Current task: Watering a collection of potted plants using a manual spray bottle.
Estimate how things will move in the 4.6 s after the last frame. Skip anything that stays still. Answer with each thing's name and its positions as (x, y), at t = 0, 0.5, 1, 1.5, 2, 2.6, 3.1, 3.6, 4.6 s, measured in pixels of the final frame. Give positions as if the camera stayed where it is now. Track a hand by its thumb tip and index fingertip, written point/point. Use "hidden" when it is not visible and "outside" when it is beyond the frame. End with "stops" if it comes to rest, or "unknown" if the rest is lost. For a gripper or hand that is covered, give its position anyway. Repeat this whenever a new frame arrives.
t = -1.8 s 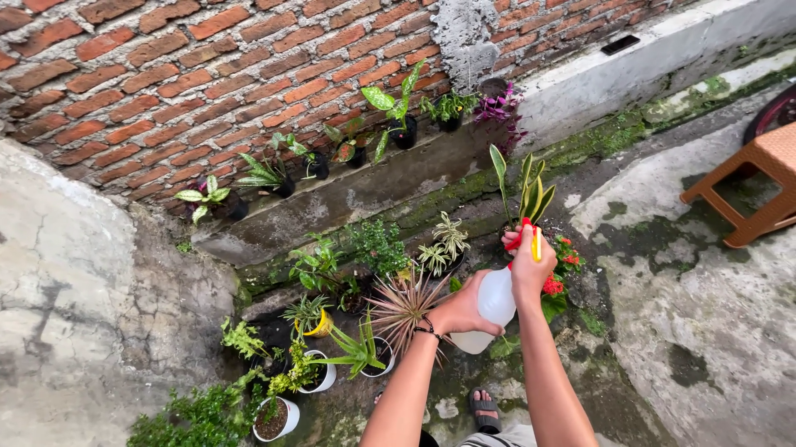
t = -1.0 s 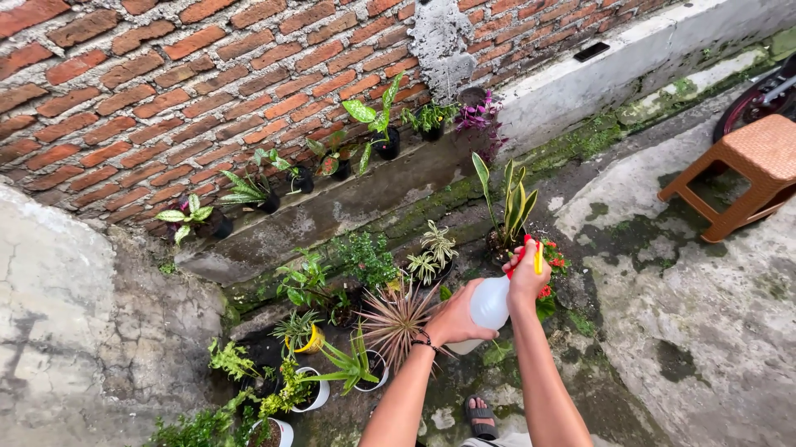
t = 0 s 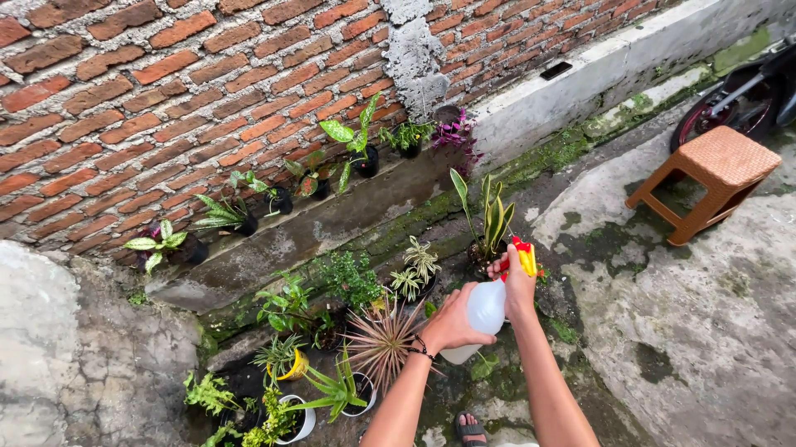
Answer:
translucent spray bottle with red and yellow trigger: (486, 305) (485, 301) (489, 312) (484, 316) (485, 323) (489, 333) (487, 335) (480, 334) (478, 333)
left hand: (496, 343)/(481, 288) (493, 339)/(478, 285) (499, 350)/(487, 295) (493, 356)/(482, 298) (493, 358)/(481, 301) (499, 369)/(484, 311) (497, 371)/(483, 313) (491, 370)/(473, 313) (488, 370)/(472, 310)
right hand: (509, 244)/(500, 262) (511, 243)/(499, 246) (520, 249)/(504, 263) (515, 250)/(499, 260) (506, 257)/(496, 260) (514, 264)/(501, 274) (511, 265)/(496, 278) (502, 264)/(487, 272) (499, 260)/(483, 273)

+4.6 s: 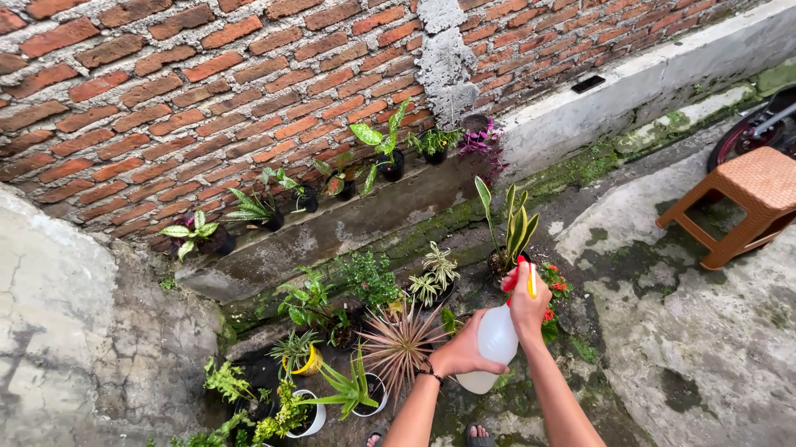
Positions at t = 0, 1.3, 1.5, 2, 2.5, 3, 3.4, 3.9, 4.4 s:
translucent spray bottle with red and yellow trigger: (498, 334) (492, 338) (493, 337) (496, 345) (498, 346) (514, 347) (518, 348) (520, 354) (523, 356)
left hand: (507, 371)/(493, 311) (502, 373)/(486, 315) (503, 373)/(486, 314) (509, 378)/(490, 323) (510, 379)/(491, 325) (526, 381)/(509, 327) (532, 381)/(513, 328) (532, 386)/(517, 333) (533, 390)/(521, 333)
right hand: (523, 264)/(506, 276) (513, 265)/(498, 272) (514, 266)/(499, 273) (517, 273)/(505, 292) (518, 276)/(504, 287) (538, 275)/(522, 296) (542, 279)/(526, 292) (547, 284)/(531, 296) (552, 288)/(537, 304)

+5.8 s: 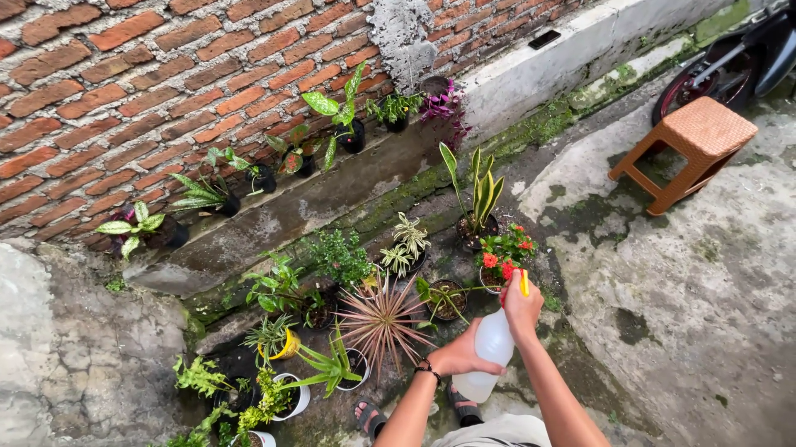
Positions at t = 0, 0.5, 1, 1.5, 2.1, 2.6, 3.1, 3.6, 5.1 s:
translucent spray bottle with red and yellow trigger: (494, 339) (490, 350) (486, 352) (480, 351) (484, 354) (487, 358) (472, 385) outside outside
left hand: (503, 372)/(490, 321) (500, 381)/(483, 333) (494, 382)/(482, 335) (488, 382)/(476, 332) (491, 384)/(480, 335) (495, 388)/(481, 336) (476, 420)/(469, 362) outside/(431, 424) outside
right hand: (518, 271)/(503, 288) (512, 285)/(497, 299) (510, 288)/(495, 307) (505, 291)/(492, 296) (511, 294)/(498, 301) (511, 298)/(499, 304) (503, 321)/(490, 325) (468, 380)/(451, 397) outside

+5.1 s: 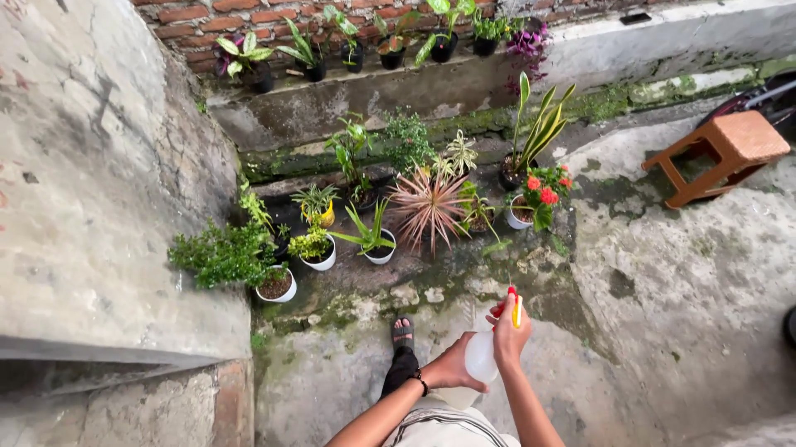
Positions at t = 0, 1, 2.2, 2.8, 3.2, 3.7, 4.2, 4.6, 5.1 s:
translucent spray bottle with red and yellow trigger: (481, 355) outside (451, 417) (525, 371) (519, 350) (483, 283) (480, 264) (496, 250) (502, 249)
left hand: (488, 390)/(480, 334) outside/(450, 433) outside/(444, 386) (553, 397)/(509, 343) (546, 373)/(502, 322) (505, 303)/(471, 256) (503, 288)/(470, 245) (517, 274)/(486, 231) (521, 270)/(486, 236)
right hand: (512, 296)/(496, 305) (468, 394)/(460, 389) (443, 348)/(440, 347) (508, 309)/(501, 307) (503, 289)/(498, 293) (478, 222)/(470, 235) (474, 201)/(468, 214) (493, 190)/(491, 212) (484, 204)/(482, 200)

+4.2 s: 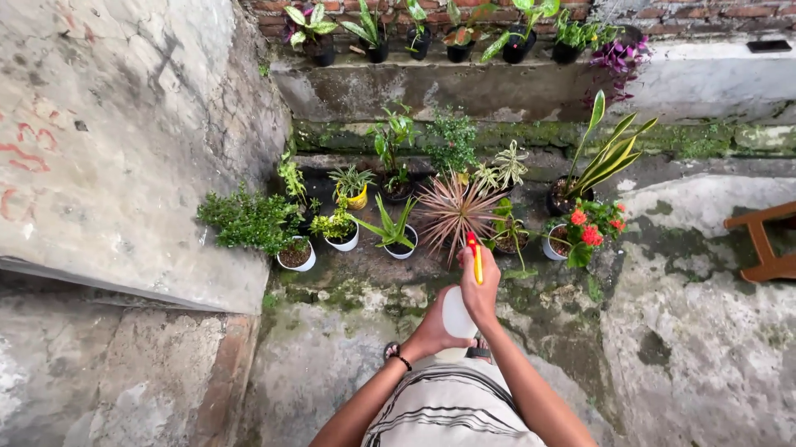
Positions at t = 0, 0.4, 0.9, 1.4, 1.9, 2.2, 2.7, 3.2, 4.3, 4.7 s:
translucent spray bottle with red and yellow trigger: (459, 313) (481, 302) (486, 305) (490, 317) (490, 323) (490, 322) (486, 321) (484, 319) (475, 318) (476, 315)
left hand: (475, 345)/(459, 286) (496, 334)/(481, 277) (502, 332)/(479, 281) (506, 346)/(485, 291) (507, 352)/(485, 295) (507, 351)/(482, 293) (505, 349)/(478, 294) (503, 346)/(475, 290) (498, 342)/(464, 289) (493, 339)/(464, 288)
right hand: (469, 246)/(461, 257) (495, 239)/(487, 261) (478, 253)/(478, 247) (488, 264)/(486, 260) (490, 265)/(494, 283) (490, 265)/(487, 272) (485, 264)/(490, 281) (479, 262)/(481, 275) (458, 273)/(465, 280) (467, 268)/(458, 261)

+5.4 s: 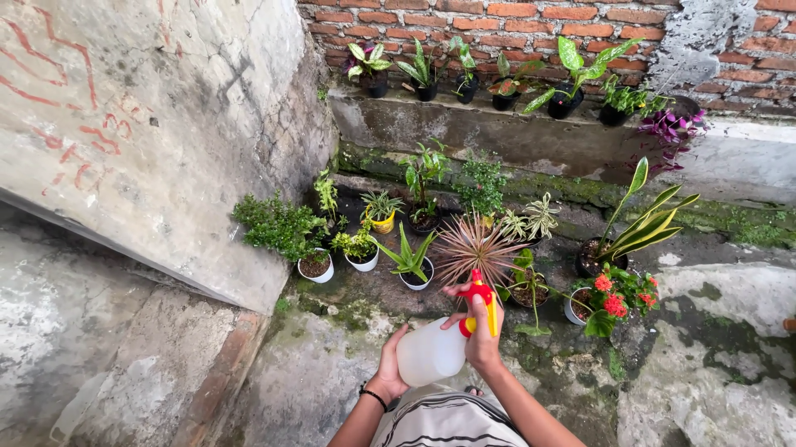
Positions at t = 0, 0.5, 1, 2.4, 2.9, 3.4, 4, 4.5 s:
translucent spray bottle with red and yellow trigger: (438, 349) (432, 362) (431, 364) (431, 365) (428, 363) (430, 365) (428, 365) (423, 373)
left hand: (406, 324)/(432, 331) (415, 336)/(416, 354) (420, 335)/(420, 359) (419, 337)/(417, 363) (416, 337)/(413, 360) (417, 337)/(415, 362) (417, 338)/(413, 363) (410, 344)/(415, 371)
right hand: (473, 295)/(459, 289) (479, 299)/(461, 287) (480, 296)/(464, 298) (483, 303)/(468, 315) (479, 302)/(460, 302) (484, 304)/(464, 307) (483, 306)/(464, 304) (473, 305)/(454, 306)

